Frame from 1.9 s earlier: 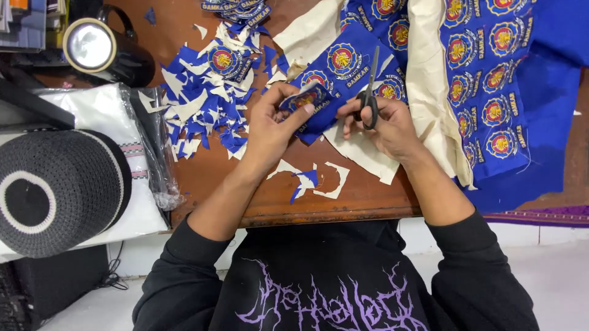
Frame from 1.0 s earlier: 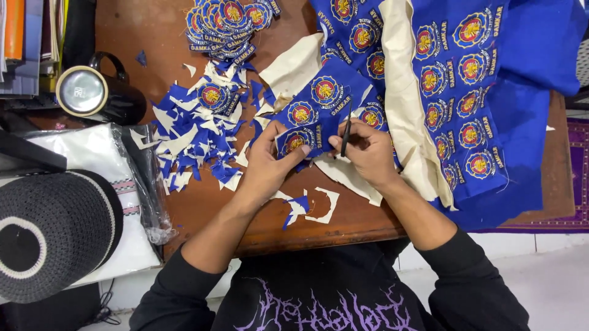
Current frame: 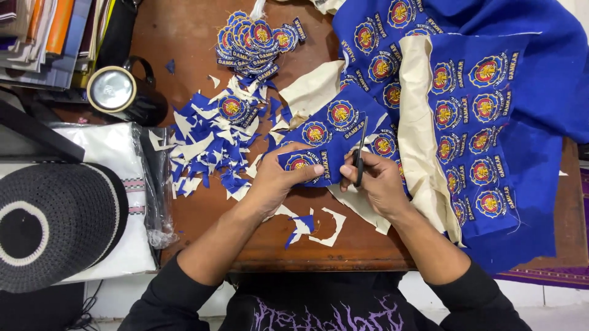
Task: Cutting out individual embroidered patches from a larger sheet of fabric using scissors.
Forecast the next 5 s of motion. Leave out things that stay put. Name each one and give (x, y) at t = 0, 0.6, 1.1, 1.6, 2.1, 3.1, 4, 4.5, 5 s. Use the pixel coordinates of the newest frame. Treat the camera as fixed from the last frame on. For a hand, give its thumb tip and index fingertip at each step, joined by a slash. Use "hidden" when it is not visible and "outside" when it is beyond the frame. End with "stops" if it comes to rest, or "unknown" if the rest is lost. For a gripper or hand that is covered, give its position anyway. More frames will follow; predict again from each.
black-handled scissors: (360, 154) (365, 170) (356, 166) (372, 160) (367, 167) (357, 167) (356, 167) (353, 171) (368, 161)
blue fabric piece with single patch: (308, 166) (304, 166) (313, 175) (314, 170) (323, 179) (336, 199) (331, 195) (327, 194) (338, 174)
left hand: (324, 169)/(318, 153) (321, 166)/(313, 155) (328, 181)/(321, 168) (333, 171)/(323, 165) (333, 188)/(323, 161) (337, 200)/(332, 195) (326, 175)/(325, 176) (326, 180)/(323, 192) (336, 188)/(335, 189)
right hand: (342, 168)/(346, 169) (342, 184)/(344, 173) (340, 182)/(337, 175) (352, 172)/(349, 166) (345, 177)/(346, 161) (339, 178)/(344, 176) (342, 176)/(345, 178) (335, 186)/(343, 186) (350, 168)/(356, 173)

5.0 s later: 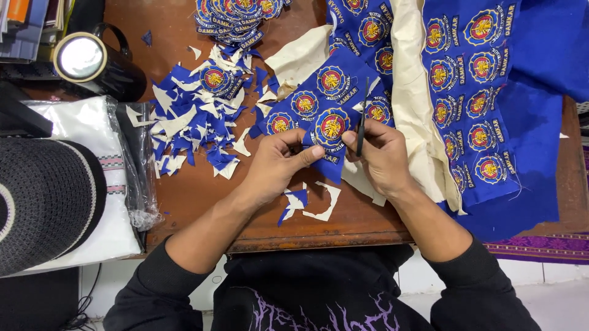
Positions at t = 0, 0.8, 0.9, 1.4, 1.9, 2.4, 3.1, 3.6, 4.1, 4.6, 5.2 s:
black-handled scissors: (362, 124) (354, 131) (349, 133) (350, 136) (355, 134) (343, 137) (343, 133) (349, 134) (344, 135) (343, 133) (352, 132)
blue fabric piece with single patch: (329, 138) (333, 159) (331, 161) (327, 162) (326, 164) (326, 170) (324, 142) (328, 140) (307, 123) (302, 125) (273, 121)
left hand: (328, 148)/(327, 150) (334, 169)/(337, 160) (335, 170)/(339, 159) (320, 145)/(323, 145) (321, 147)/(325, 148) (326, 162)/(325, 164) (312, 136)/(310, 137) (320, 147)/(322, 154) (317, 130)/(315, 133) (313, 134)/(306, 119) (287, 118)/(279, 113)
right hand: (343, 133)/(350, 139) (334, 143)/(339, 140) (330, 144)/(335, 142) (329, 144)/(340, 147) (335, 144)/(337, 137) (329, 149)/(332, 145) (321, 147)/(330, 149) (325, 148)/(332, 150) (329, 148)/(337, 150) (328, 146)/(336, 149) (337, 146)/(335, 155)

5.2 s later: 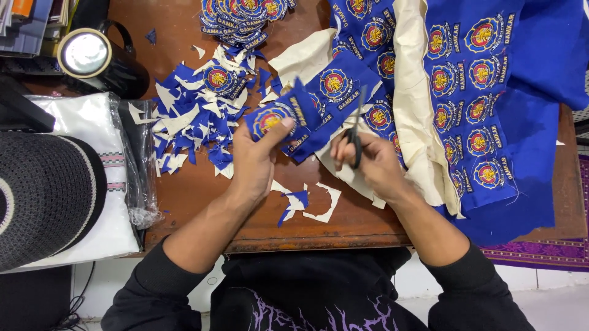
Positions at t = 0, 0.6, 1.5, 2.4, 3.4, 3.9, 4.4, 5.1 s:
black-handled scissors: (355, 134) (357, 134) (368, 126) (325, 162) (320, 164) stops
blue fabric piece with single patch: (278, 122) (303, 139) (306, 148) (260, 120) (265, 125) (272, 129) stops
left hand: (292, 119)/(284, 114) (322, 136)/(310, 134) (324, 144)/(308, 138) (268, 107)/(253, 120) (272, 116)/(260, 129) (281, 121)/(269, 132) stops
right hand: (341, 148)/(338, 157) (333, 143)/(340, 133) (342, 137)/(346, 139) (318, 176)/(331, 185) (310, 180)/(331, 191) (312, 178)/(332, 191) stops

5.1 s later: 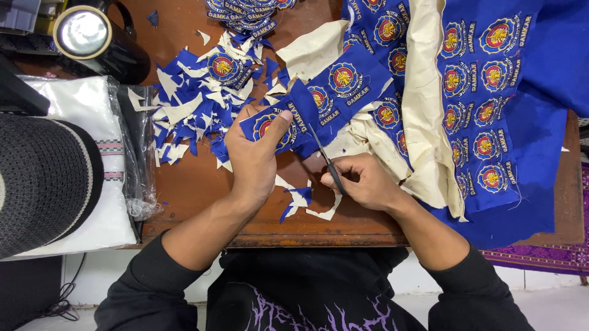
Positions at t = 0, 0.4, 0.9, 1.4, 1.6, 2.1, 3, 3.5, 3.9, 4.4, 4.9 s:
blue fabric piece with single patch: (276, 124) (281, 120) (271, 125) (274, 129) (275, 131) (281, 134) (285, 137) (284, 137) (287, 141) (290, 144) (292, 146)
left hand: (287, 115)/(274, 125) (300, 120)/(277, 120) (291, 120)/(270, 122) (294, 125)/(275, 128) (295, 125)/(277, 129) (302, 132)/(286, 133) (308, 135)/(290, 134) (308, 135)/(289, 133) (313, 139)/(294, 135) (316, 142)/(298, 137) (315, 143)/(299, 140)

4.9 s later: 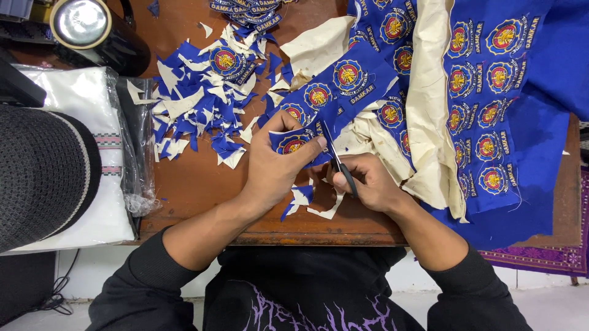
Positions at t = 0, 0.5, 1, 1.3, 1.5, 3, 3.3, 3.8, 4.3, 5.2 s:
black-handled scissors: (336, 158) (336, 158) (338, 157) (341, 157) (340, 157) (344, 153) (387, 132) (386, 112) (379, 103) (379, 94)
blue fabric piece with single patch: (297, 144) (299, 146) (302, 147) (305, 150) (304, 149) (305, 150) (303, 141) (303, 115) (331, 149) (337, 130)
left hand: (321, 142)/(304, 138) (323, 144)/(306, 139) (325, 146)/(308, 140) (328, 150)/(310, 145) (328, 151)/(310, 146) (331, 154)/(313, 148) (321, 140)/(311, 131) (311, 122)/(302, 111) (346, 159)/(336, 151) (348, 126)/(343, 127)
right hand: (329, 171)/(340, 194) (331, 171)/(342, 192) (331, 171)/(342, 193) (337, 172)/(347, 194) (335, 169)/(347, 193) (336, 166)/(350, 191) (380, 142)/(349, 160) (392, 131)/(355, 126) (350, 136)/(378, 121) (353, 119)/(382, 118)

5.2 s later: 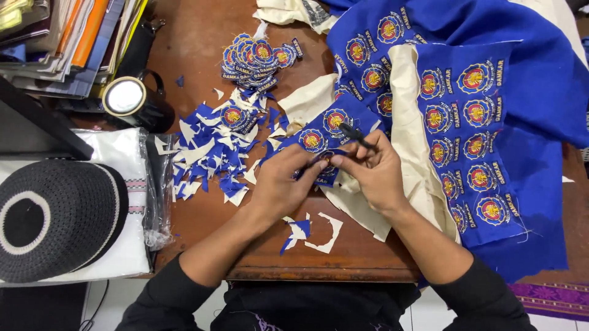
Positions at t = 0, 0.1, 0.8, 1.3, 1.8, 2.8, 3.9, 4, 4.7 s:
black-handled scissors: (355, 135) (355, 139) (348, 134) (347, 141) (352, 139) (348, 143) (348, 134) (348, 142) (349, 151)
blue fabric piece with single patch: (319, 167) (319, 166) (319, 173) (314, 175) (318, 170) (307, 146) (299, 140) (296, 137) (284, 135)
left hand: (325, 163)/(320, 164) (320, 163)/(318, 157) (305, 141)/(318, 158) (271, 131)/(294, 151) (329, 175)/(326, 162) (313, 156)/(310, 158) (315, 151)/(312, 158) (316, 149)/(313, 159) (304, 146)/(301, 143)
right hand: (334, 157)/(360, 155) (337, 158)/(361, 154) (334, 161)/(354, 155) (332, 163)/(353, 159) (336, 159)/(358, 156) (329, 164)/(349, 159) (367, 134)/(342, 153) (361, 134)/(342, 162) (326, 174)/(330, 164)

